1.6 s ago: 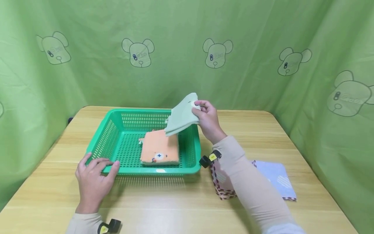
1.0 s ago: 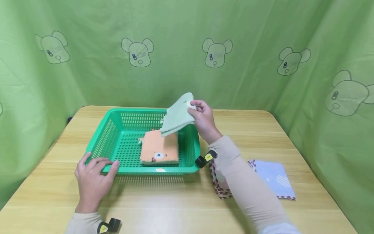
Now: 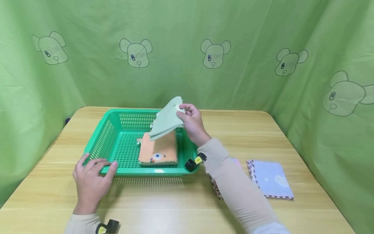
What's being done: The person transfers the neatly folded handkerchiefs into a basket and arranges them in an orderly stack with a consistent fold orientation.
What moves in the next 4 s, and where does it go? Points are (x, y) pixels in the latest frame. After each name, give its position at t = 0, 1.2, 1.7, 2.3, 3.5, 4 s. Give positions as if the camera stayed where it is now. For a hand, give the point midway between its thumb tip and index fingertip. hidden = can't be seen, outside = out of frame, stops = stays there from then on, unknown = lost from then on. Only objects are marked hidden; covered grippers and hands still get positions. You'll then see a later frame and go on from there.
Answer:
light green folded handkerchief: (167, 119) (165, 120) (164, 122) (156, 125) (154, 139) (155, 139)
right hand: (188, 110) (183, 110) (180, 111) (172, 116) (173, 132) (177, 136)

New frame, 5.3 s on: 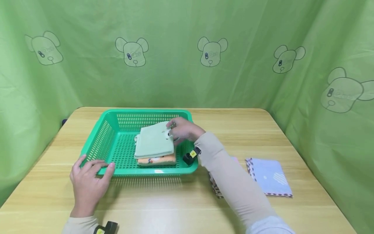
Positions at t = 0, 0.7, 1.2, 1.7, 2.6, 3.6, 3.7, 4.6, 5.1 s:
pink handkerchief with checkered trim: (226, 177) (226, 177) (226, 177) (226, 177) (226, 177) (226, 177) (226, 177) (227, 174) (228, 162)
right hand: (177, 130) (187, 122) (204, 119) (215, 122) (229, 135) (241, 149) (241, 150) (241, 158) (242, 146)

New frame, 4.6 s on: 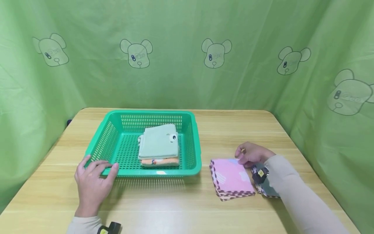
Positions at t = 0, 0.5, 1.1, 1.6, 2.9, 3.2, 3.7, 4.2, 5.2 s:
pink handkerchief with checkered trim: (232, 177) (232, 165) (231, 161) (230, 162) (228, 143) (227, 141) (226, 137) (225, 131) (222, 121)
right hand: (245, 160) (246, 148) (249, 148) (246, 155) (243, 134) (241, 132) (240, 127) (240, 122) (237, 111)

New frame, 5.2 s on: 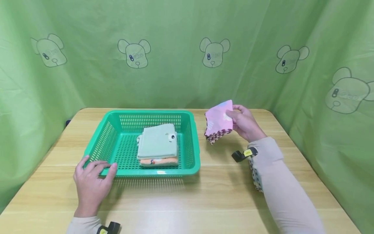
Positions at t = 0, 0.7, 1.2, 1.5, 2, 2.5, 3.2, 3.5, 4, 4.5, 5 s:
pink handkerchief with checkered trim: (219, 120) (213, 115) (207, 114) (203, 114) (197, 114) (192, 113) (182, 116) (177, 116) (171, 117) (161, 121) (155, 123)
right hand: (235, 110) (229, 104) (223, 102) (219, 102) (212, 102) (207, 101) (199, 103) (194, 105) (189, 107) (180, 110) (174, 112)

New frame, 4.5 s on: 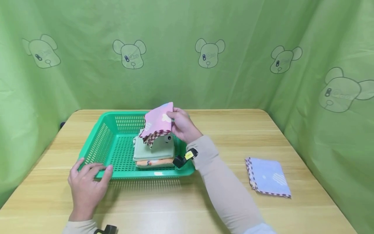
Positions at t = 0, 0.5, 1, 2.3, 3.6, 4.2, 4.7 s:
pink handkerchief with checkered trim: (158, 122) (151, 124) (146, 127) (155, 138) stops
right hand: (176, 111) (170, 113) (164, 116) (174, 130) (179, 131) (179, 122) (188, 115)

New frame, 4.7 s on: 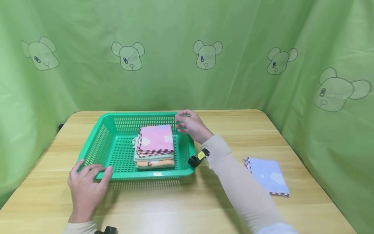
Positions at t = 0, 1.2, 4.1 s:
right hand: (186, 116) (239, 130) unknown

